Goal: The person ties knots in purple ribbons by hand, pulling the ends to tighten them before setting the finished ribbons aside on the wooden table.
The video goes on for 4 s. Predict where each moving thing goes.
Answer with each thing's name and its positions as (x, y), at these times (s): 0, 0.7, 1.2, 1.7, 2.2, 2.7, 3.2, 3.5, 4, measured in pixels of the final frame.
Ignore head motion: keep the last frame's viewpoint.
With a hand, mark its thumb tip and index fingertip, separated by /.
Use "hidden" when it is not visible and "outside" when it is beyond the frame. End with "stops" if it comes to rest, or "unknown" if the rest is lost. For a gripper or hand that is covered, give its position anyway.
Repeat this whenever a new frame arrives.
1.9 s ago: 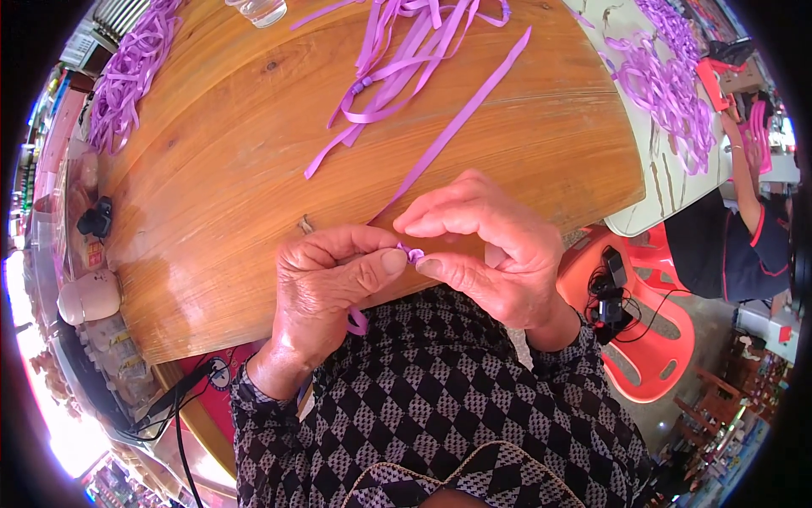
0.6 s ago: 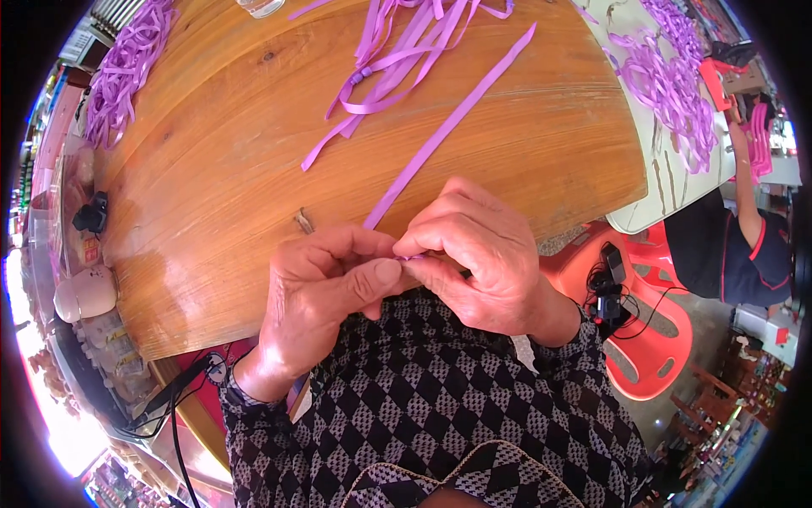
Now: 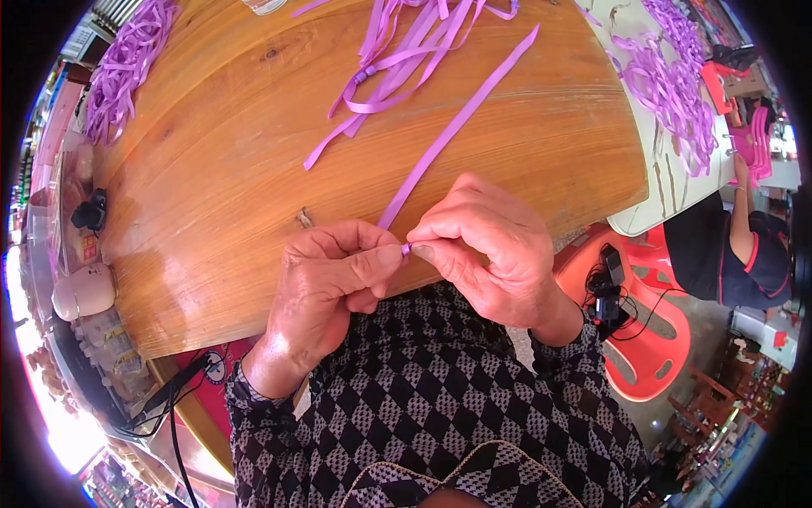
purple ribbon with clasp beads: (390, 216) (392, 216) (387, 227) (386, 230) (381, 239) (374, 258) (340, 278) (318, 224) (281, 182)
left hand: (392, 245)/(396, 254) (393, 235)/(392, 248) (394, 256)/(392, 265) (399, 270)/(400, 273) (388, 282)/(374, 277) (377, 311)/(364, 306) (75, 237)/(86, 244) (63, 225)/(66, 223) (300, 242)/(218, 143)
right hand: (419, 245)/(426, 230) (408, 262)/(414, 228) (417, 266)/(425, 252) (421, 291)/(432, 278) (442, 284)/(443, 244) (417, 321)/(416, 301) (390, 282)/(377, 260) (518, 69)/(503, 41) (476, 161)/(484, 158)

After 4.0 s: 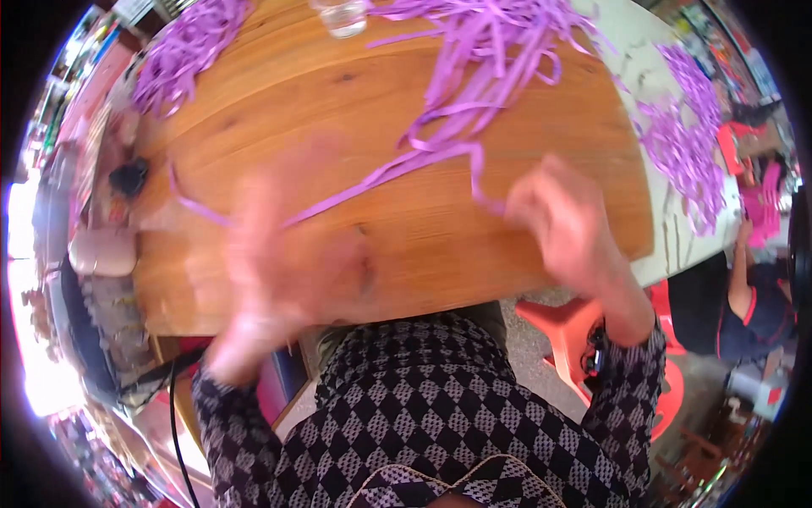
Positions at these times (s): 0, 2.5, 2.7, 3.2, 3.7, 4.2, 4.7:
purple ribbon with clasp beads: (349, 193) (362, 238) (362, 230) (355, 240) (345, 233) (354, 231) (360, 228)
left hand: (362, 248)/(315, 144) (437, 289)/(437, 271) (430, 277)/(431, 257) (422, 278)/(416, 268) (429, 267)/(424, 272) (428, 278)/(431, 271) (432, 287)/(441, 246)
right hand: (518, 208)/(525, 206) (449, 261)/(454, 251) (447, 266)/(446, 241) (443, 279)/(454, 248) (450, 285)/(461, 265) (449, 283)/(457, 272) (454, 288)/(458, 281)

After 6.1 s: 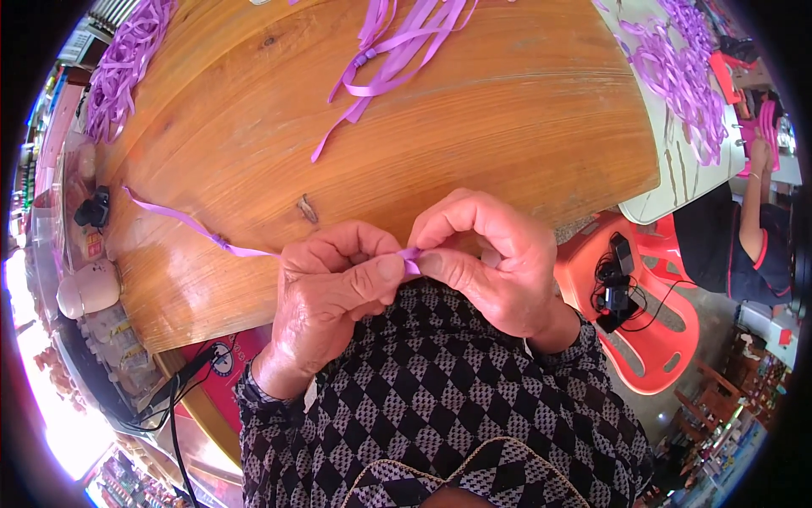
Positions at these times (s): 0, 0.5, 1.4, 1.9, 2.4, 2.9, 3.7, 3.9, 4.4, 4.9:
purple ribbon with clasp beads: (269, 254) (278, 253) (294, 223) (303, 237) (304, 238) (284, 243) (295, 249) (301, 254) (300, 246) (294, 249)
left hand: (401, 258)/(403, 262) (395, 257)/(390, 247) (403, 278)/(391, 261) (409, 280)/(402, 252) (409, 266)/(409, 250) (411, 277)/(417, 266) (399, 265)/(406, 265) (397, 269)/(408, 274) (402, 264)/(409, 269) (407, 286)/(421, 261)
right hand: (422, 266)/(424, 247) (420, 255)/(423, 242) (442, 254)/(440, 252) (439, 253)/(440, 249) (437, 256)/(434, 242) (417, 296)/(411, 256) (430, 271)/(431, 247) (425, 270)/(428, 252) (438, 258)/(437, 257) (443, 254)/(444, 252)

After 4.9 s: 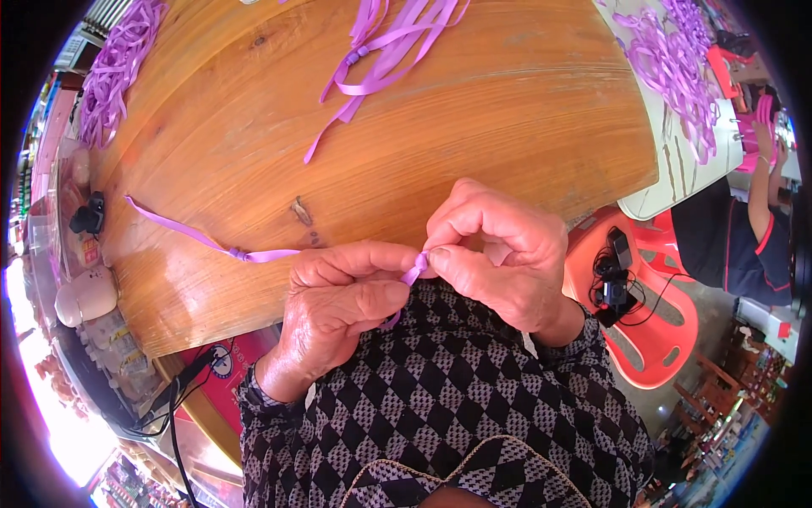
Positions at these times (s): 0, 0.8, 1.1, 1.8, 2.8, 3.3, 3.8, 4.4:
purple ribbon with clasp beads: (287, 253) (286, 252) (275, 253) (295, 251) (280, 245) (321, 235) (324, 246) (226, 296)
left hand: (402, 288)/(416, 261) (406, 276)/(409, 264) (402, 287)/(399, 275) (392, 285)/(386, 280) (360, 277)/(352, 274) (298, 253)/(285, 240) (340, 266)/(306, 186) (367, 249)/(372, 249)
right hand: (438, 255)/(439, 253) (420, 285)/(402, 230) (421, 279)/(431, 262) (418, 284)/(428, 273) (473, 258)/(473, 211) (594, 151)/(597, 141) (471, 181)/(465, 118) (382, 264)/(373, 239)

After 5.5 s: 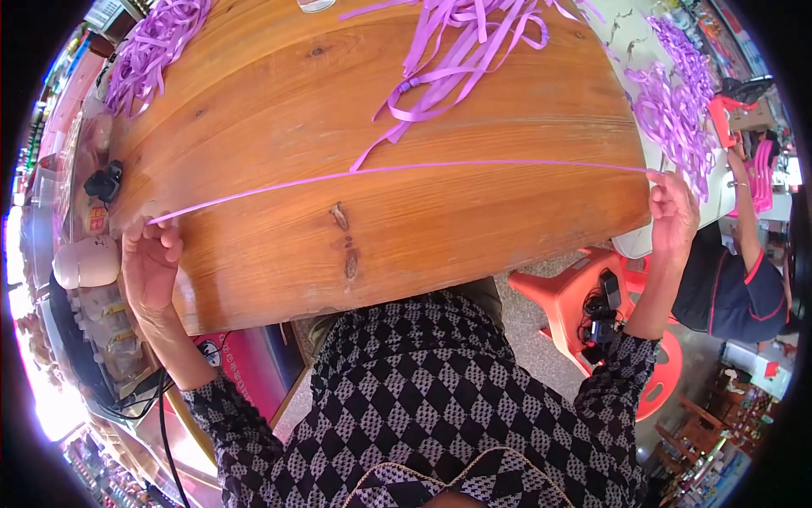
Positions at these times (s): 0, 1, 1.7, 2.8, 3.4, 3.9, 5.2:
purple ribbon with clasp beads: (406, 166) (390, 183) (436, 186) (394, 251) (417, 246) (426, 245) (425, 244)
left hand: (140, 219)/(148, 227) (140, 227)/(147, 201) (125, 232)/(128, 218) (301, 224)/(309, 220) (407, 252)/(408, 239) (402, 262)/(403, 252) (408, 265)/(406, 250)
right hand: (669, 173)/(666, 168) (667, 176)/(658, 156) (659, 185)/(651, 156) (487, 247)/(486, 206) (433, 254)/(439, 250) (444, 261)/(453, 250) (435, 272)/(448, 256)

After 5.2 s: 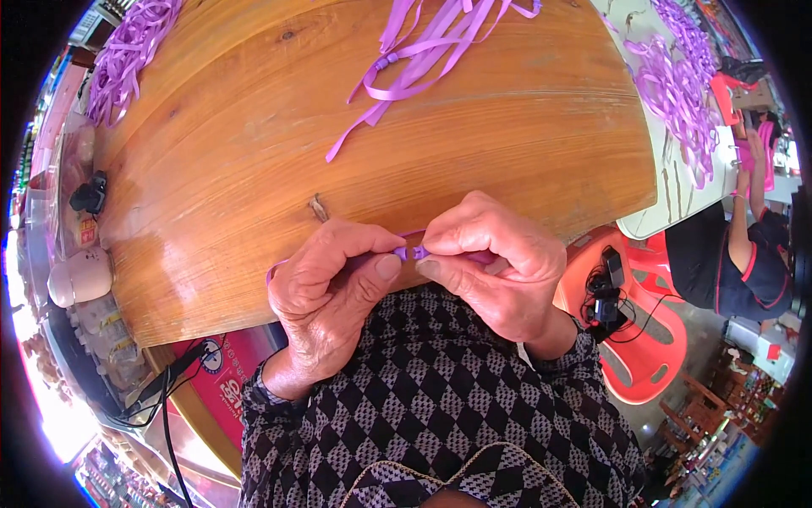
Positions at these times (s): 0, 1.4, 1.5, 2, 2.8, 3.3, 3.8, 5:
purple ribbon with clasp beads: (411, 236) (393, 236) (394, 237) (397, 235) (394, 233) (414, 242) (532, 144) hidden
purple ribbon with clasp beads: (532, 11) (532, 11) (532, 11) (532, 11) (532, 11) (532, 11) (532, 11) (516, 20)
left hand: (393, 260)/(390, 244) (402, 282)/(401, 266) (402, 281)/(400, 265) (402, 267)/(399, 257) (413, 283)/(404, 275) (396, 243)/(409, 232) (393, 245)/(340, 164) (393, 225)/(398, 205)
right hand: (424, 266)/(436, 249) (424, 285)/(424, 269) (419, 283)/(423, 268) (415, 279)/(427, 256) (424, 286)/(428, 279) (434, 257)/(429, 229) (622, 105)/(622, 86) (532, 29)/(542, 25)

